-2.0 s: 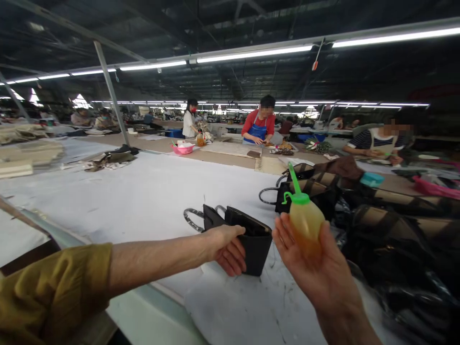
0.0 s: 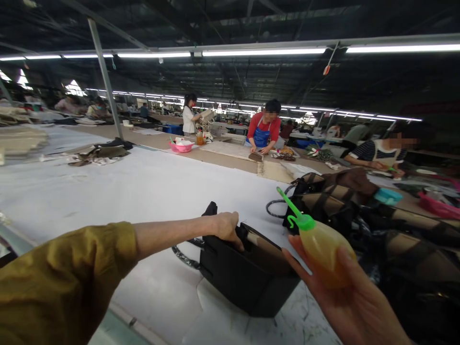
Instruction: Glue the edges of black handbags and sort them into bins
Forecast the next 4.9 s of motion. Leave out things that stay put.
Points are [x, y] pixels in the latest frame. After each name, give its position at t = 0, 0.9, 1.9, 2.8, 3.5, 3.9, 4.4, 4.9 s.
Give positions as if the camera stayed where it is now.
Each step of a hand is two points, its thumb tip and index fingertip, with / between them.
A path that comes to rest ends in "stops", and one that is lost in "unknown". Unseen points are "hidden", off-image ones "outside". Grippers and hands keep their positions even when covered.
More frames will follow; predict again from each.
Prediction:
black handbag with tan lining: [246, 268] [243, 264] [198, 321] hidden outside outside outside [199, 342]
glue squeeze bottle with green nozzle: [323, 251] [320, 253] [379, 329] [351, 314] [341, 315] outside outside [343, 337]
left hand: [246, 254]/[237, 224] [238, 235]/[236, 239] [238, 260]/[231, 255] unknown
right hand: [338, 243]/[322, 232] [331, 241]/[314, 234] outside/[359, 295] [357, 331]/[338, 287] [351, 328]/[331, 286] outside/[329, 317] outside/[337, 319] outside/[337, 309]

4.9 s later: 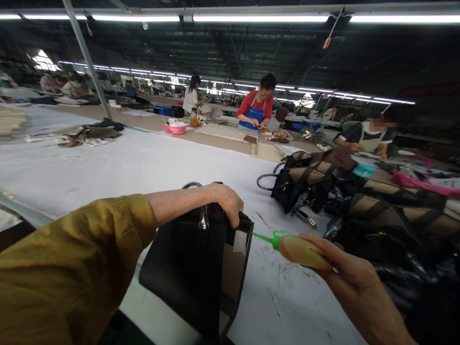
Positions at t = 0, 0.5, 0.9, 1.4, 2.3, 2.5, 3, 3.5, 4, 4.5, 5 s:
black handbag with tan lining: [199, 265] [201, 259] [205, 254] [208, 250] [206, 245] [204, 244] [206, 244] [198, 262] [194, 279] [190, 284] [197, 284]
glue squeeze bottle with green nozzle: [303, 252] [308, 258] [304, 266] [295, 278] [290, 270] [280, 270] [266, 271] [270, 276] [268, 290] [277, 288] [281, 282]
left hand: [233, 230]/[228, 226] [234, 227]/[230, 222] [235, 223]/[234, 217] [236, 224]/[233, 217] [232, 231]/[227, 217] [231, 233]/[227, 219] [229, 238]/[224, 227] [224, 250]/[218, 240] [215, 260]/[211, 249] [205, 254]/[203, 244] [213, 256]/[212, 247]
right hand: [312, 258]/[301, 237] [315, 262]/[306, 243] [314, 269]/[303, 250] [306, 285]/[293, 262] [304, 277]/[291, 256] [298, 278]/[281, 259] [283, 277]/[265, 262] [275, 278]/[267, 265] [280, 299]/[265, 278] [276, 292]/[274, 274] [279, 286]/[279, 265]

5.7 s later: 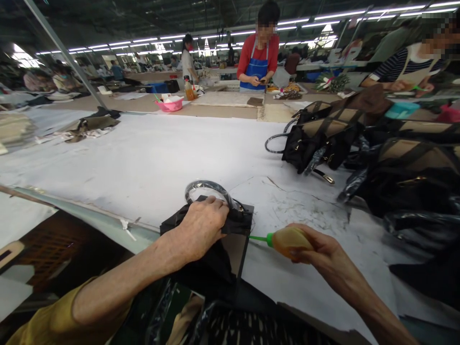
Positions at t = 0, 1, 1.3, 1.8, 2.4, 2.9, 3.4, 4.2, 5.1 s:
black handbag with tan lining: [208, 244] [208, 246] [209, 248] [209, 251] [209, 252] [210, 252] [210, 250] [208, 240] [206, 217]
glue squeeze bottle with green nozzle: [290, 241] [291, 245] [294, 246] [297, 269] [304, 294] [309, 309] [311, 302] [298, 256] [292, 228]
left hand: [224, 231]/[222, 220] [225, 233]/[224, 221] [225, 233]/[222, 222] [225, 232]/[223, 222] [226, 231]/[222, 222] [226, 229]/[223, 220] [225, 229]/[223, 221] [224, 209]/[220, 207] [221, 191]/[216, 190]
right hand: [292, 251]/[282, 234] [293, 255]/[284, 239] [294, 255]/[286, 237] [297, 279]/[288, 261] [303, 307]/[292, 281] [309, 320]/[293, 294] [307, 306]/[292, 282] [298, 261]/[295, 239] [293, 233]/[282, 220]

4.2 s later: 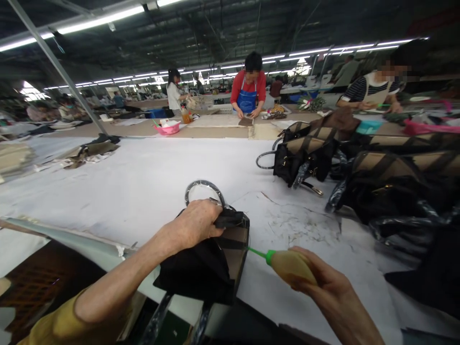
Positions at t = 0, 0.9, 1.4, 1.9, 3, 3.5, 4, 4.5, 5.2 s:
black handbag with tan lining: [205, 259] [202, 236] [199, 239] [196, 238] [196, 239] [216, 187] [257, 210] [255, 221] [235, 218]
glue squeeze bottle with green nozzle: [291, 268] [283, 241] [310, 230] [343, 218] hidden outside [397, 199] [316, 158] [288, 181]
left hand: [219, 226]/[215, 225] [216, 209]/[211, 208] [212, 211]/[208, 211] [209, 211]/[204, 211] [207, 212]/[203, 212] [226, 178]/[228, 172] [276, 258]/[273, 256] [263, 269]/[268, 275] [196, 249]/[201, 242]
right hand: [291, 274]/[287, 252] [283, 246]/[274, 234] unknown

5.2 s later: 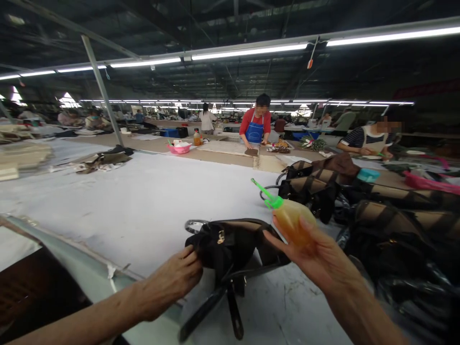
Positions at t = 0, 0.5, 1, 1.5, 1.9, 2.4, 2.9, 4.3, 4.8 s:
black handbag with tan lining: [237, 252] [231, 257] [228, 249] [231, 245] [236, 244] [238, 243] [245, 236] [258, 234] [232, 276]
glue squeeze bottle with green nozzle: [293, 222] [275, 213] [273, 206] [272, 205] [271, 206] [266, 210] [265, 209] [336, 220] hidden
left hand: [194, 282]/[200, 274] [227, 256]/[233, 261] [237, 235]/[230, 237] [193, 243]/[196, 246] [217, 231]/[206, 221] [226, 216]/[211, 222] [231, 218]/[217, 219] [239, 188]/[238, 192] [249, 217]/[253, 222]
right hand: [297, 217]/[288, 208] [279, 209]/[274, 200] [274, 201]/[269, 194] [274, 199]/[268, 193] [272, 200]/[267, 193] [268, 203]/[262, 197] [265, 207]/[261, 199] [346, 211]/[335, 201] unknown

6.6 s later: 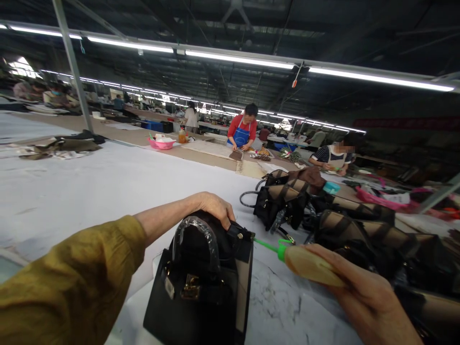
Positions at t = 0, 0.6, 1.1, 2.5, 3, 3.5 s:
black handbag with tan lining: [201, 286] [202, 289] [203, 250] [206, 243] [203, 251] [202, 255]
glue squeeze bottle with green nozzle: [310, 265] [308, 271] [307, 261] [277, 257] [269, 258] [264, 260]
left hand: [227, 232]/[231, 235] [227, 232]/[229, 237] [219, 227]/[220, 224] [219, 225]/[219, 222] [219, 234]/[219, 227] [220, 236]/[221, 228]
right hand: [320, 270]/[306, 247] [316, 277]/[303, 255] [306, 267]/[303, 245] [278, 261]/[272, 244] [271, 260]/[267, 245] [270, 264]/[262, 247]

